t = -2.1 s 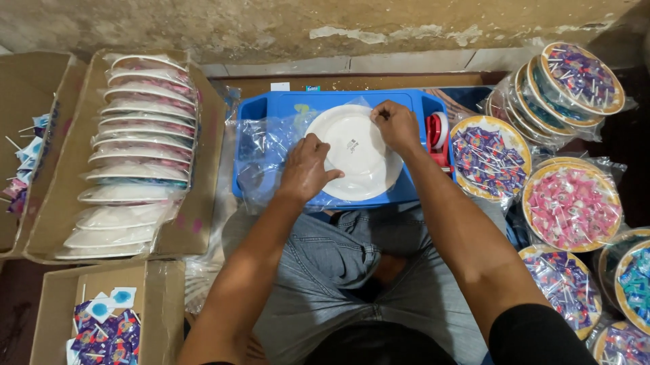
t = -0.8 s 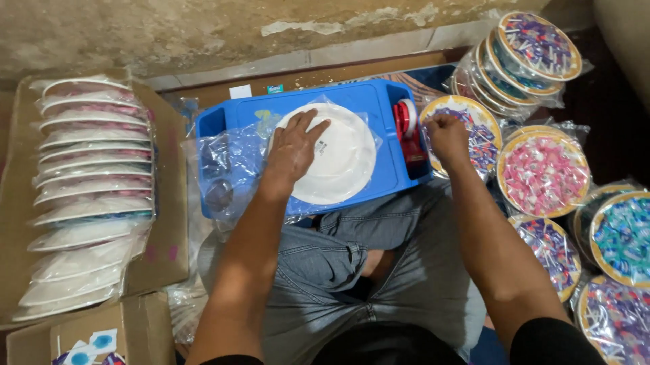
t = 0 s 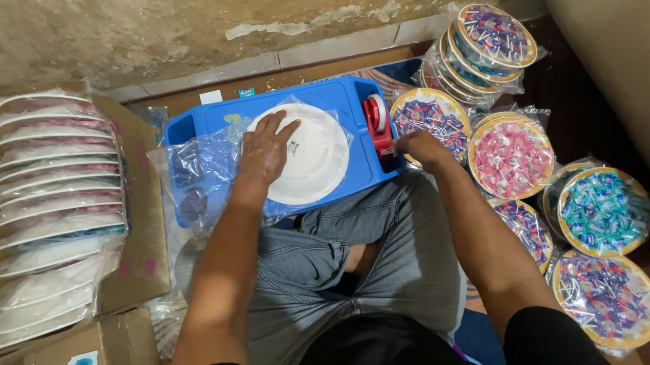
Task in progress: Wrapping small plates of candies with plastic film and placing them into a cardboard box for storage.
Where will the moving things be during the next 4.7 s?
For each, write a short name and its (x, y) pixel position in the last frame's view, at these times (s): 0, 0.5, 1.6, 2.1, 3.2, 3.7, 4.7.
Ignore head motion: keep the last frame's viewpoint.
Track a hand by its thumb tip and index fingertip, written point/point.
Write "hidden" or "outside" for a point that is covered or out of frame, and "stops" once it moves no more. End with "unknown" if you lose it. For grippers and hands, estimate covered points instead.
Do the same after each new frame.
white paper plate of candies: (297, 153) (296, 154) (288, 155) (287, 154) (288, 155) (287, 158) (276, 155)
clear plastic wrap: (223, 170) (223, 171) (227, 172) (231, 174) (230, 174) (228, 174) (299, 198)
left hand: (276, 140)/(298, 126) (277, 139)/(298, 125) (276, 139)/(297, 126) (276, 142)/(298, 128) (279, 139)/(297, 126) (283, 135)/(283, 119) (255, 155)/(247, 155)
right hand: (393, 143)/(393, 147) (392, 156)/(395, 160) (316, 113)/(318, 118) (308, 120)/(315, 116) (306, 123)/(322, 123) (317, 162)/(332, 131) (315, 136)/(311, 127)

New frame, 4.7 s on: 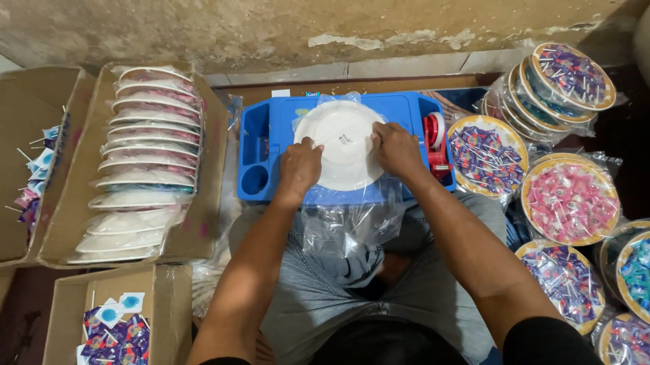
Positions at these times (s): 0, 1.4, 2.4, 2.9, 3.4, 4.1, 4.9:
white paper plate of candies: (341, 144) (350, 167) (350, 167) (350, 167) (350, 167) (350, 167) (356, 170)
clear plastic wrap: (347, 193) (353, 204) (354, 202) (356, 202) (343, 200) (353, 195) (364, 194)
left hand: (318, 145)/(309, 145) (304, 222)/(320, 202) (322, 199)/(339, 186) (338, 220)/(346, 206) (295, 215)/(313, 208) (329, 201)/(333, 199) (344, 211)/(356, 191)
right hand: (374, 138)/(372, 130) (410, 223)/(389, 192) (387, 218)/(413, 204) (390, 222)/(390, 205) (370, 229)/(357, 213) (378, 223)/(360, 213) (405, 212)/(391, 182)

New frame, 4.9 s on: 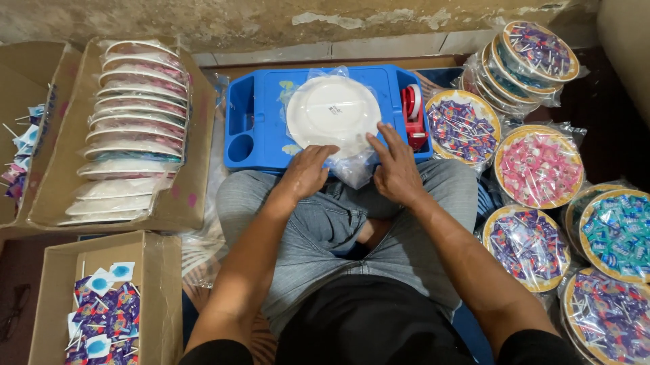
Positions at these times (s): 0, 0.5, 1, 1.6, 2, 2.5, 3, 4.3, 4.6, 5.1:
left hand: (326, 169)/(337, 149) (333, 181)/(335, 163) (336, 163)/(332, 163) (337, 164)/(336, 156) (331, 163)/(332, 156) (335, 174)/(335, 161) (332, 157)/(330, 155) (332, 156)/(326, 161) stops
right hand: (382, 167)/(367, 134) (356, 188)/(354, 160) (354, 155)/(360, 160) (351, 154)/(356, 151) (351, 156)/(355, 153) (353, 164)/(355, 159) (353, 151)/(355, 148) (355, 155)/(356, 151) (354, 154)/(358, 156) (350, 155)/(355, 154)

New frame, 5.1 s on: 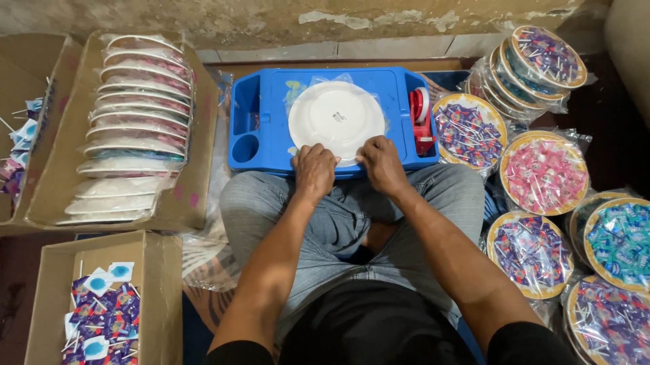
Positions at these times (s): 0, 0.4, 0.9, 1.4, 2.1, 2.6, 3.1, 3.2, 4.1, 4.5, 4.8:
clear plastic wrap: (340, 143) (342, 139) (343, 138) (341, 136) (340, 135) (339, 133) stops
left hand: (339, 157)/(330, 165) (333, 167)/(330, 159) (345, 162)/(339, 143) (351, 151)/(347, 134) (351, 150)/(346, 136) stops
right hand: (355, 158)/(361, 157) (360, 148)/(366, 152) (362, 148)/(367, 151) (365, 151)/(367, 141) (359, 148)/(367, 149) (361, 147)/(364, 145) (434, 123)/(433, 130) (429, 124)/(429, 133) (425, 147)/(428, 150) (425, 141)/(441, 141) (436, 138)/(453, 134)

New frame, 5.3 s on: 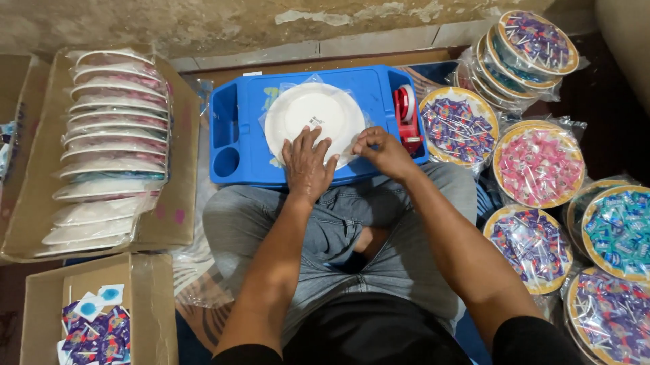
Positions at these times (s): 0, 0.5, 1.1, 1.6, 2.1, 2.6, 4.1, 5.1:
left hand: (337, 155)/(329, 144) (337, 155)/(329, 144) (337, 157)/(330, 145) (337, 157)/(330, 145) (337, 157)/(330, 145) (327, 176)/(320, 140) (327, 152)/(323, 140) (327, 150)/(324, 138)
right hand: (357, 151)/(357, 153) (346, 161)/(348, 152) (345, 145)/(357, 140) (343, 148)/(355, 141) (346, 155)/(355, 143) (345, 160)/(354, 139) (411, 132)/(417, 136) (400, 134)/(403, 140)

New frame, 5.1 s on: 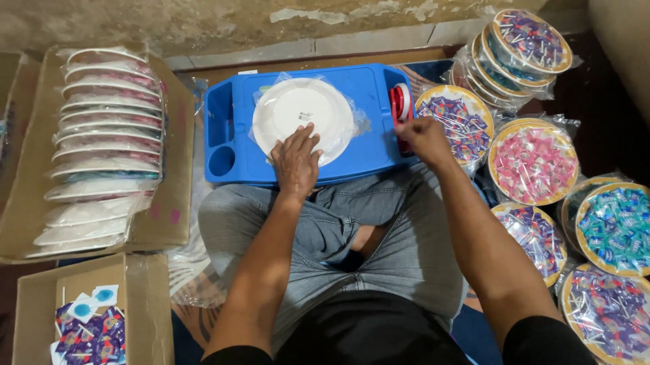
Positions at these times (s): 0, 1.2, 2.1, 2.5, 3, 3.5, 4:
left hand: (322, 149)/(319, 138) (320, 152)/(317, 138) (325, 146)/(314, 136) (322, 142)/(319, 140) (316, 142)/(318, 142) (307, 141)/(317, 137) (294, 134)/(302, 128)
right hand: (394, 133)/(397, 139) (324, 154)/(336, 139) (326, 154)/(339, 140) (326, 155)/(339, 140) (326, 156)/(338, 141) (326, 157)/(339, 142) (350, 138)/(351, 138)

